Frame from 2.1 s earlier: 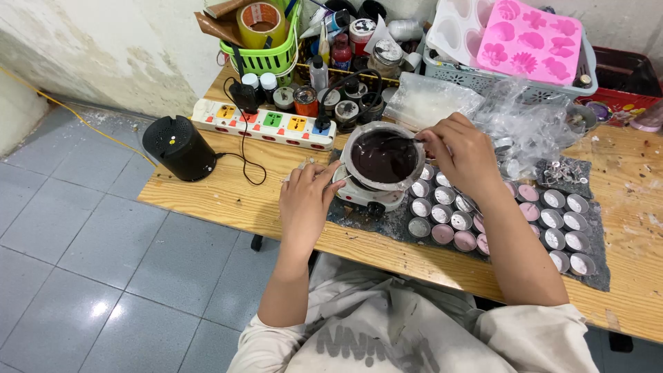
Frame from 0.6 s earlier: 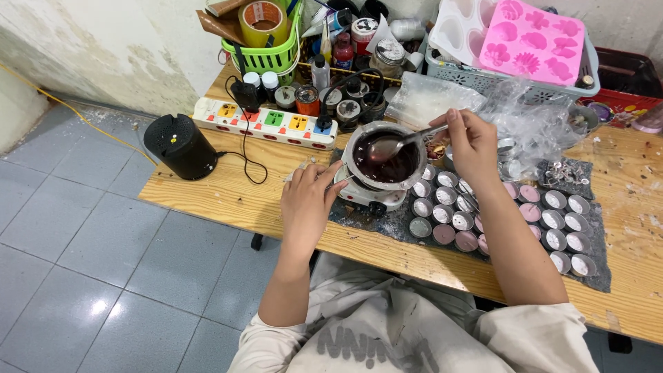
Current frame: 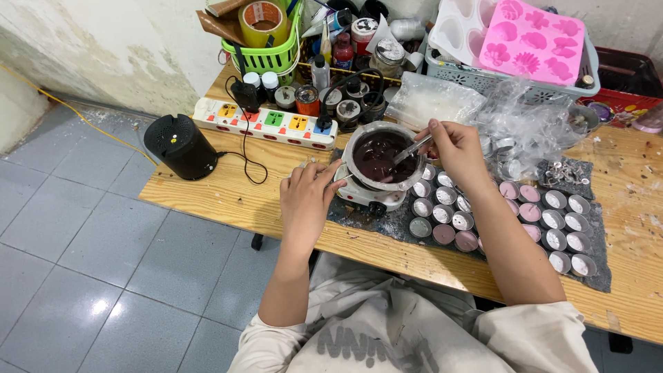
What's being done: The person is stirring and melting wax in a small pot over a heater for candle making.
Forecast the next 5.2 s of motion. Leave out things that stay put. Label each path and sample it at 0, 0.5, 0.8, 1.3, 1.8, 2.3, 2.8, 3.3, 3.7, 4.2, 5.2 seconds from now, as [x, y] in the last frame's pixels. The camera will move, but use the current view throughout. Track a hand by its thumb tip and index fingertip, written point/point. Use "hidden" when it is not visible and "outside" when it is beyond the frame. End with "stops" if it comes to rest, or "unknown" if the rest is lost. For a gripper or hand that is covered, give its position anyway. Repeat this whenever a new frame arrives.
metal spoon: [410, 150] [409, 139] [408, 152] [410, 147] [410, 132] [393, 146] [397, 142] [405, 144] [406, 142] [389, 143] [374, 127]
left hand: [343, 184]/[338, 162] [341, 180]/[330, 158] [338, 178]/[330, 158] [334, 174]/[314, 146] [318, 156]/[304, 138] [317, 160]/[310, 154] [319, 162]/[304, 158] [321, 164]/[303, 162] stops
right hand: [432, 121]/[418, 139] [426, 133]/[424, 131] [426, 127]/[416, 142] [445, 114]/[430, 129] [437, 123]/[430, 126] [405, 152]/[403, 147] [408, 148]/[408, 144] [412, 143]/[415, 142] [423, 137]/[421, 140] [387, 102]/[398, 110] [369, 111]/[378, 118]

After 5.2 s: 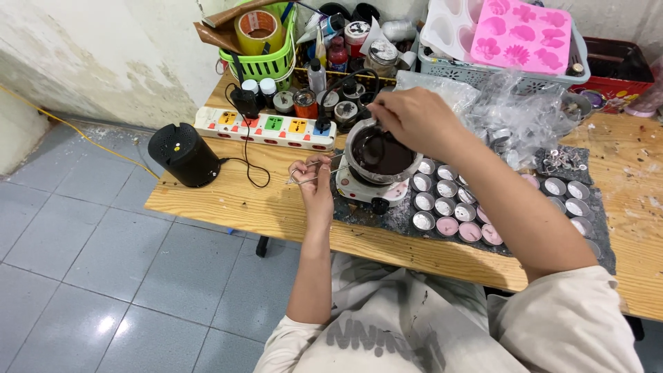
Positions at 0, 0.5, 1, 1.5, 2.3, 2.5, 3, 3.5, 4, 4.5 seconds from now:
metal spoon: [377, 124] [406, 128] [412, 135] [424, 121] [422, 141] [414, 143] [420, 141] [418, 144] [417, 153] [417, 146]
right hand: [372, 109]/[380, 115] [428, 131]/[415, 122] [430, 132]/[421, 128] [449, 113]/[446, 117] [431, 130]/[433, 132] [427, 124]/[419, 134] [430, 130]/[424, 136] [451, 125]/[435, 134] [433, 137]/[424, 145] [457, 124]/[439, 134]

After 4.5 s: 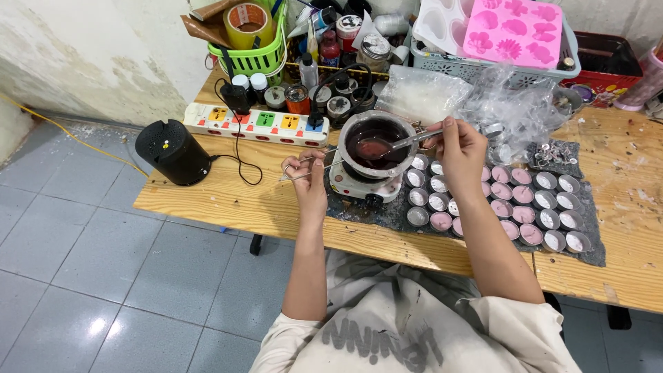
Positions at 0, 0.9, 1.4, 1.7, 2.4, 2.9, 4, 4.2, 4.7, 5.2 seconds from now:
metal spoon: [408, 141] [402, 149] [408, 150] [408, 139] [401, 149] [406, 142] [410, 149] [401, 142] [411, 130] [407, 121]
right hand: [448, 119]/[430, 129] [438, 128]/[419, 138] [425, 135]/[416, 142] [442, 125]/[428, 130] [432, 127]/[417, 137] [443, 125]/[430, 132] [425, 146]/[423, 148] [414, 152]/[410, 142] [424, 146]/[421, 138] [423, 133]/[417, 123]

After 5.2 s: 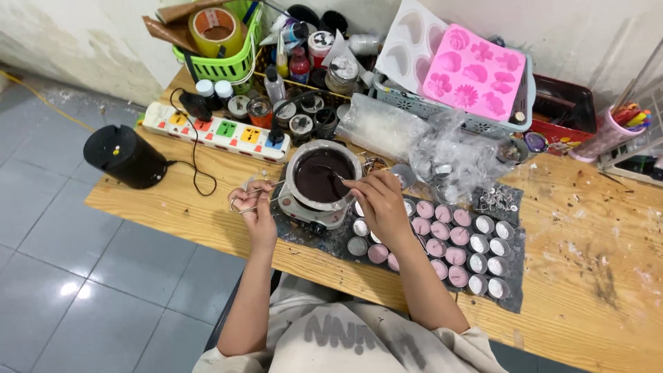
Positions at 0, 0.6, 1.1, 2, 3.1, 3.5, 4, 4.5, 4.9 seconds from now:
metal spoon: [338, 177] [332, 166] [335, 168] [327, 182] [336, 187] [339, 183] [324, 174] [305, 170] [304, 171]
left hand: [265, 194]/[250, 196] [266, 185]/[251, 186] [269, 187]/[253, 188] [269, 190]/[253, 191] [265, 195]/[250, 197] [265, 195]/[249, 198] [267, 198]/[251, 201] [267, 187]/[252, 186] [266, 179]/[250, 175]
right hand: [351, 192]/[347, 181] [337, 169]/[338, 165] [339, 174]/[344, 169] [340, 184]/[338, 184] [341, 178]/[342, 176] [342, 153]/[351, 157] [322, 123]/[335, 131] [295, 149]/[300, 148] [301, 163]/[306, 157]

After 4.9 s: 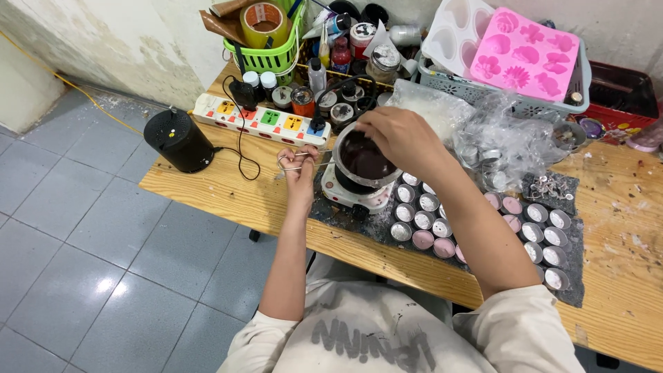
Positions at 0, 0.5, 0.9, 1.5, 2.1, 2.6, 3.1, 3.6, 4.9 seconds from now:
metal spoon: [362, 137] [363, 143] [375, 147] [388, 162] [391, 156] [389, 157] [388, 157] [392, 142] [387, 154]
left hand: [310, 159]/[295, 155] [311, 160]/[295, 155] [311, 160]/[296, 157] [305, 156]/[297, 149] [307, 161]/[303, 151] [288, 164]/[295, 151] [291, 165]/[297, 154] stops
right hand: [360, 128]/[364, 123] [371, 143]/[361, 135] [392, 144]/[390, 142] [405, 152]/[401, 157] [404, 141]/[404, 147] [403, 139]/[402, 146] [406, 135]/[403, 145] [411, 136]/[405, 138] [399, 146]/[394, 149]

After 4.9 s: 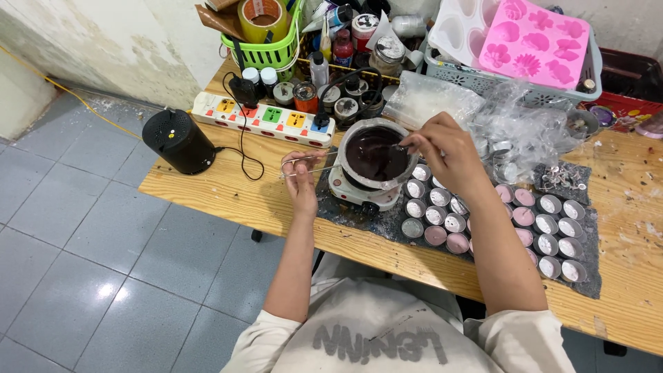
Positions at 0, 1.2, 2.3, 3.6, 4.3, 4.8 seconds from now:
metal spoon: [399, 147] [408, 146] [405, 149] [413, 136] [410, 133] [389, 148]
right hand: [411, 138]/[406, 142] [423, 120]/[413, 136] [428, 117]/[415, 135] [455, 106]/[438, 121] [445, 115]/[433, 123] [397, 152]/[398, 148]

